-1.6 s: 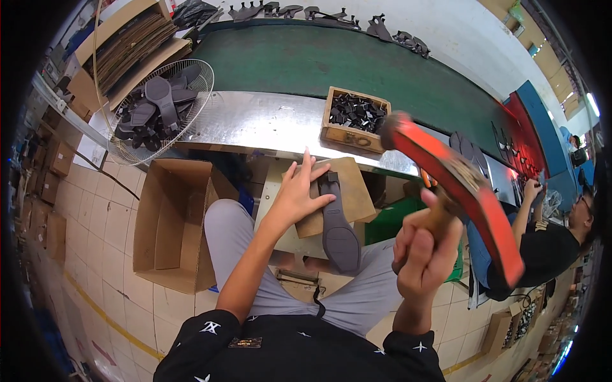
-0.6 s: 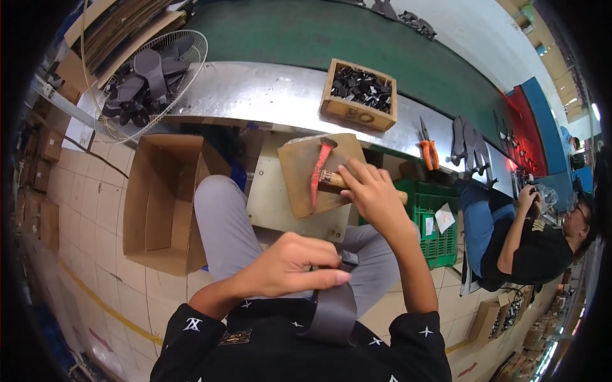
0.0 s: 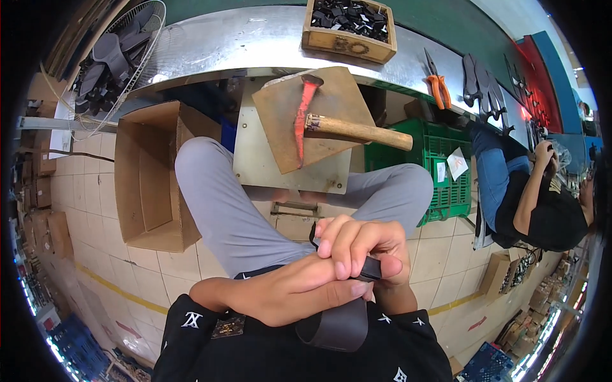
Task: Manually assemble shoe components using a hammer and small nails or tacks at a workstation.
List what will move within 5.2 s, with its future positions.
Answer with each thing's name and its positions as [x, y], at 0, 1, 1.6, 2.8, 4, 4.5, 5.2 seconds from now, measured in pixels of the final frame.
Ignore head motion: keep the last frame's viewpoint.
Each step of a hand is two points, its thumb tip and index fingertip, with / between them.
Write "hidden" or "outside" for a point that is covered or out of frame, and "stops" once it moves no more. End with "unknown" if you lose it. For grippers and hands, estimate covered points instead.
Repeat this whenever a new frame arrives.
red-headed hammer with wooden handle: [330, 125] [330, 125] [330, 125] [449, 191] [468, 170] [424, 127] [360, 83]
dark gray heeled shoe sole: [337, 315] [446, 201] [451, 184] stops
dark gray heeled shoe sole: hidden hidden [521, 107] [327, 136] [417, 120] [417, 120] [327, 168]
small black heel tip with pin: hidden hidden hidden hidden [398, 143] [370, 113] [327, 92]
left hand: [359, 287]/[370, 292] [432, 223]/[449, 170] [391, 197]/[401, 169] [336, 64]/[304, 32] [404, 166]/[393, 136] [338, 109]/[325, 81] [330, 106]/[324, 92]
right hand: [410, 264]/[352, 271] [467, 195]/[472, 190] [522, 122]/[526, 125] [418, 197]/[422, 191] [410, 154]/[410, 112] [375, 123]/[377, 107] [335, 96]/[333, 78]

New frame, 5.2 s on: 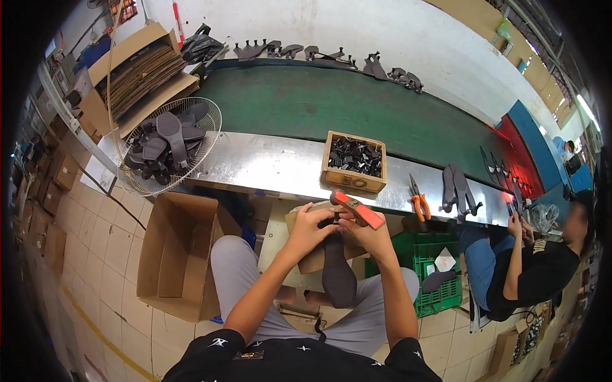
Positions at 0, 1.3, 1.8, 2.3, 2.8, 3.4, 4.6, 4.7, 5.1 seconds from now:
red-headed hammer with wooden handle: [359, 212] [370, 221] [396, 223] [366, 226] [329, 246] [329, 246] [329, 246] [329, 246] [346, 248]
dark gray heeled shoe sole: [337, 265] [336, 272] [336, 267] [332, 286] [305, 336] [358, 326] hidden hidden hidden
dark gray heeled shoe sole: hidden hidden hidden hidden hidden hidden [444, 186] [457, 182] [334, 241]
small black heel tip with pin: [336, 218] [337, 220] [332, 221] [336, 249] [338, 317] hidden hidden hidden hidden
left hand: [337, 228]/[334, 217] [336, 239]/[328, 205] [332, 244]/[310, 192] [331, 254]/[336, 242] [333, 330]/[340, 328] [358, 323]/[373, 298] [353, 312]/[359, 301] [349, 309]/[355, 298] [353, 259]/[337, 208]
right hand: [342, 221]/[341, 208] [367, 237]/[367, 231] [371, 233]/[374, 217] [362, 235]/[366, 219] [341, 320]/[331, 299] [387, 309]/[383, 295] [470, 197]/[472, 198] [481, 187]/[483, 186] [384, 257]/[363, 234]

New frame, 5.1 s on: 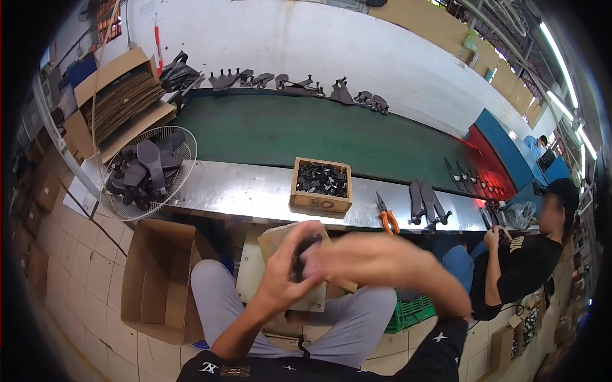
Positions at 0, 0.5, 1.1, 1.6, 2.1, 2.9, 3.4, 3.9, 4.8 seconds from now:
red-headed hammer with wooden handle: [318, 266] [336, 267] [410, 285] [396, 271] [385, 281] [358, 252] [347, 225] [305, 228] [315, 241]
dark gray heeled shoe sole: [302, 256] [289, 294] [293, 251] [293, 251] [293, 251] [293, 251] [293, 271] [304, 284] [304, 286]
small black heel tip with pin: hidden hidden hidden [340, 251] [329, 296] [316, 270] [316, 238] hidden hidden
left hand: [322, 273]/[304, 227] [296, 244]/[297, 228] [315, 178]/[311, 176] [333, 262]/[324, 243] [328, 299]/[330, 283] [307, 278]/[316, 257] [301, 233]/[299, 222] [302, 248]/[301, 238] [304, 249]/[301, 240]
right hand: [350, 267]/[326, 246] [357, 295]/[360, 279] [392, 288]/[384, 292] [358, 278]/[353, 260] [336, 299]/[333, 286] [320, 273]/[317, 266] [320, 242]/[321, 240] [309, 241]/[313, 236] [323, 263]/[327, 244]

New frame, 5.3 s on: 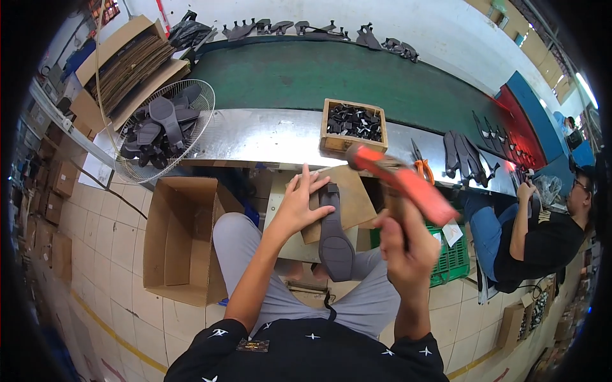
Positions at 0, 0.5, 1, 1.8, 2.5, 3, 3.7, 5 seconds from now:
red-headed hammer with wooden handle: [394, 189] [360, 196] [329, 205] [334, 219] stops
dark gray heeled shoe sole: [335, 236] [337, 235] [334, 305] [327, 367] [346, 353] [353, 333] [366, 316] hidden
bunch of dark gray shoe soles: [467, 158] [467, 158] [467, 158] [467, 158] [467, 158] [467, 158] [467, 158] [488, 152]
small black heel tip with pin: [332, 188] [334, 214] [338, 254] [381, 347] hidden hidden hidden hidden
left hand: [332, 211]/[308, 160] [335, 208]/[328, 173] [339, 268]/[326, 270] [354, 364]/[364, 363] [361, 332]/[362, 321] [355, 296]/[366, 292] [376, 318]/[386, 301] [136, 192]/[130, 180]
right hand: [382, 220]/[388, 194] [362, 222]/[369, 198] [345, 219]/[343, 197] [374, 358]/[374, 329] [376, 317]/[347, 301] [385, 292]/[376, 280] [416, 279]/[414, 269] [495, 162]/[497, 156]

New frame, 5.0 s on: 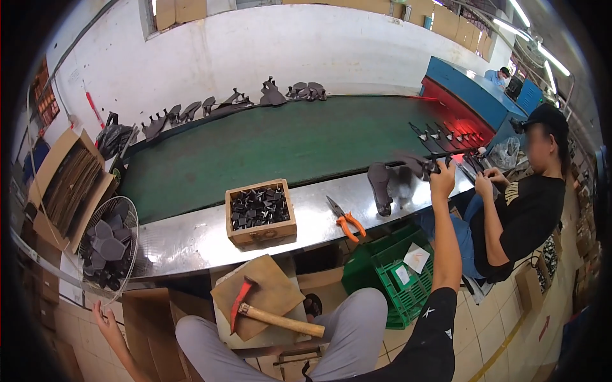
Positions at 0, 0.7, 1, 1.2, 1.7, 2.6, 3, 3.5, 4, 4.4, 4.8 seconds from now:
red-headed hammer with wooden handle: [258, 314] [258, 314] [258, 314] [258, 314] [258, 314] [405, 316] [382, 313] [367, 309] [368, 317] [317, 366] [296, 351]
dark gray heeled shoe sole: [403, 181] [330, 176] [175, 308] [132, 360] [157, 353] [269, 315] [259, 300] stops
bunch of dark gray shoe soles: [423, 165] [347, 139] [188, 176] [103, 193] [107, 233] stops
small black heel tip with pin: hidden hidden hidden hidden hidden hidden hidden hidden [267, 277] [258, 380] [253, 368]
left hand: [106, 310]/[98, 300] [331, 189]/[347, 199] [231, 340]/[242, 322] [169, 370]/[170, 356] [175, 359]/[165, 351] [254, 296]/[283, 284] [250, 205]/[253, 202] [262, 202]/[261, 195] [274, 289]/[264, 263] outside [260, 372]/[245, 372]
right hand: [436, 170]/[436, 162] [397, 162]/[398, 142] [281, 160]/[269, 128] [134, 175]/[123, 154] [209, 285]/[208, 254] [368, 325]/[367, 329] [371, 320]/[368, 316] [350, 317]/[343, 317] [335, 325]/[325, 311] outside/[258, 371] [258, 374]/[255, 363]

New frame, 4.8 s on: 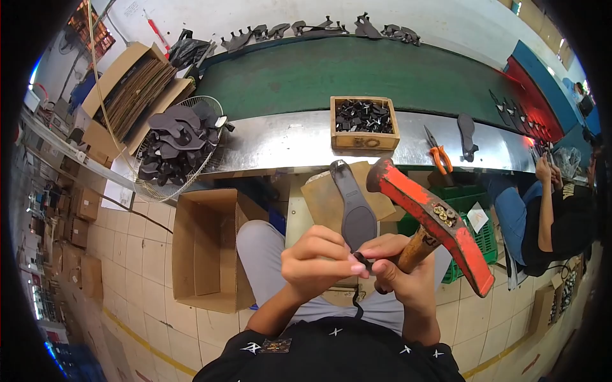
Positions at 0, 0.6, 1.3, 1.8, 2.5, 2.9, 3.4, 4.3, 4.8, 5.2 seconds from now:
red-headed hammer with wooden handle: [427, 234] [418, 219] [428, 193] [432, 191] [419, 190] [407, 185] [375, 154] [379, 153] [376, 181] [400, 192]
dark gray heeled shoe sole: [355, 205] [355, 205] [355, 205] [355, 205] [355, 205] [355, 205] [361, 230] stops
small black heel tip with pin: [362, 261] [358, 235] [367, 222] [375, 222] [364, 221] [356, 222] [353, 181] stops
left hand: [363, 268]/[356, 263] [347, 234]/[334, 222] [353, 225]/[345, 209] [376, 232]/[372, 213] [378, 238]/[361, 215] [369, 228]/[352, 200] [354, 186]/[350, 177] [351, 192]/[352, 182] [352, 191]/[353, 182] [355, 204]/[321, 159]
right hand: [370, 267]/[366, 254] [357, 250]/[364, 234] [378, 228]/[376, 219] [390, 222]/[383, 219] [378, 224]/[372, 224] [369, 220]/[365, 211] [363, 179]/[363, 173] [376, 192]/[375, 172] [382, 213]/[384, 185] [396, 217]/[398, 192]

